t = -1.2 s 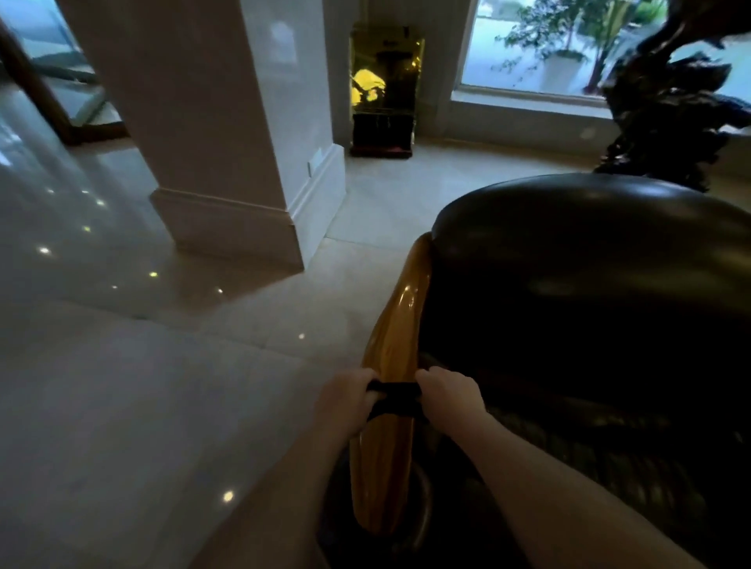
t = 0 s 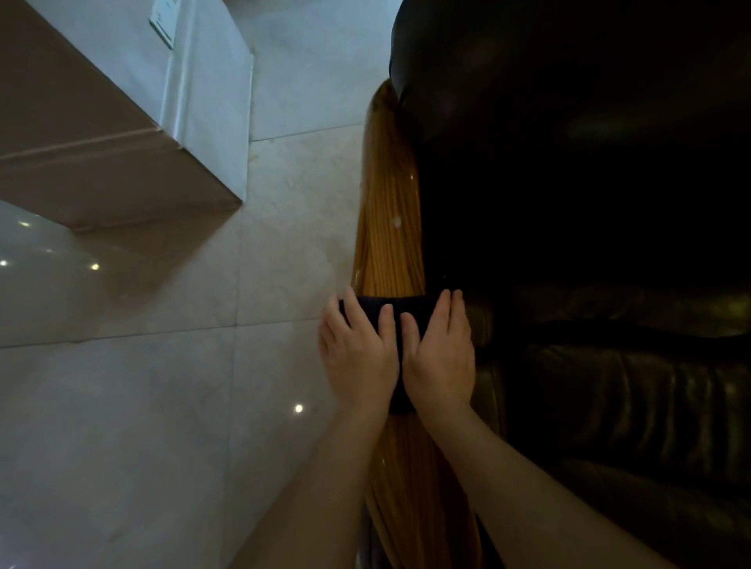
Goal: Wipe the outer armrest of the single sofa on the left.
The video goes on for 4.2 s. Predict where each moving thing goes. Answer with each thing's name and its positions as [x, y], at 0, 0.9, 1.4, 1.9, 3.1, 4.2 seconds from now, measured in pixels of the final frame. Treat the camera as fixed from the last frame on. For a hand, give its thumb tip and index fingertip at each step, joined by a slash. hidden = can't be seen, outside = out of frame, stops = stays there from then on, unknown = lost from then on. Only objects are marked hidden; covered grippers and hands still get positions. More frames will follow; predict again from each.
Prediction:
black folded cloth: [398, 343] [394, 265] [395, 240] [395, 213] [394, 317] outside
left hand: [386, 309]/[346, 291] [386, 225]/[346, 212] [383, 197]/[347, 188] [383, 167]/[351, 164] [388, 281]/[348, 252] outside/[421, 564]
right hand: [407, 314]/[447, 288] [395, 230]/[434, 218] [395, 202]/[434, 191] [399, 170]/[425, 180] [398, 289]/[438, 259] outside

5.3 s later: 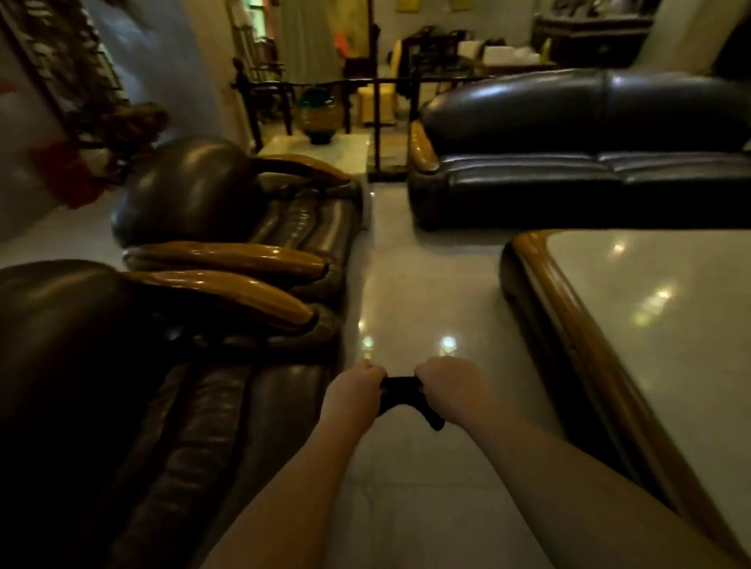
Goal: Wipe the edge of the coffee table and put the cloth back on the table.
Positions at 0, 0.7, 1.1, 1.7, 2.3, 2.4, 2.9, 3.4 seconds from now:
black folded cloth: [404, 393] [488, 284] [492, 260] [534, 198] [563, 200] [567, 206] [570, 236] [584, 235]
left hand: [379, 388]/[383, 379] [473, 275]/[472, 275] [481, 250]/[483, 252] [527, 196]/[528, 194] [556, 194]/[560, 195] [558, 199]/[563, 201] [568, 227]/[573, 234] [585, 224]/[592, 228]
right hand: [429, 394]/[425, 385] [500, 286]/[503, 285] [508, 256]/[509, 261] [544, 199]/[546, 202] [571, 202]/[572, 206] [572, 209]/[573, 213] [581, 238]/[578, 242] [598, 241]/[599, 246]

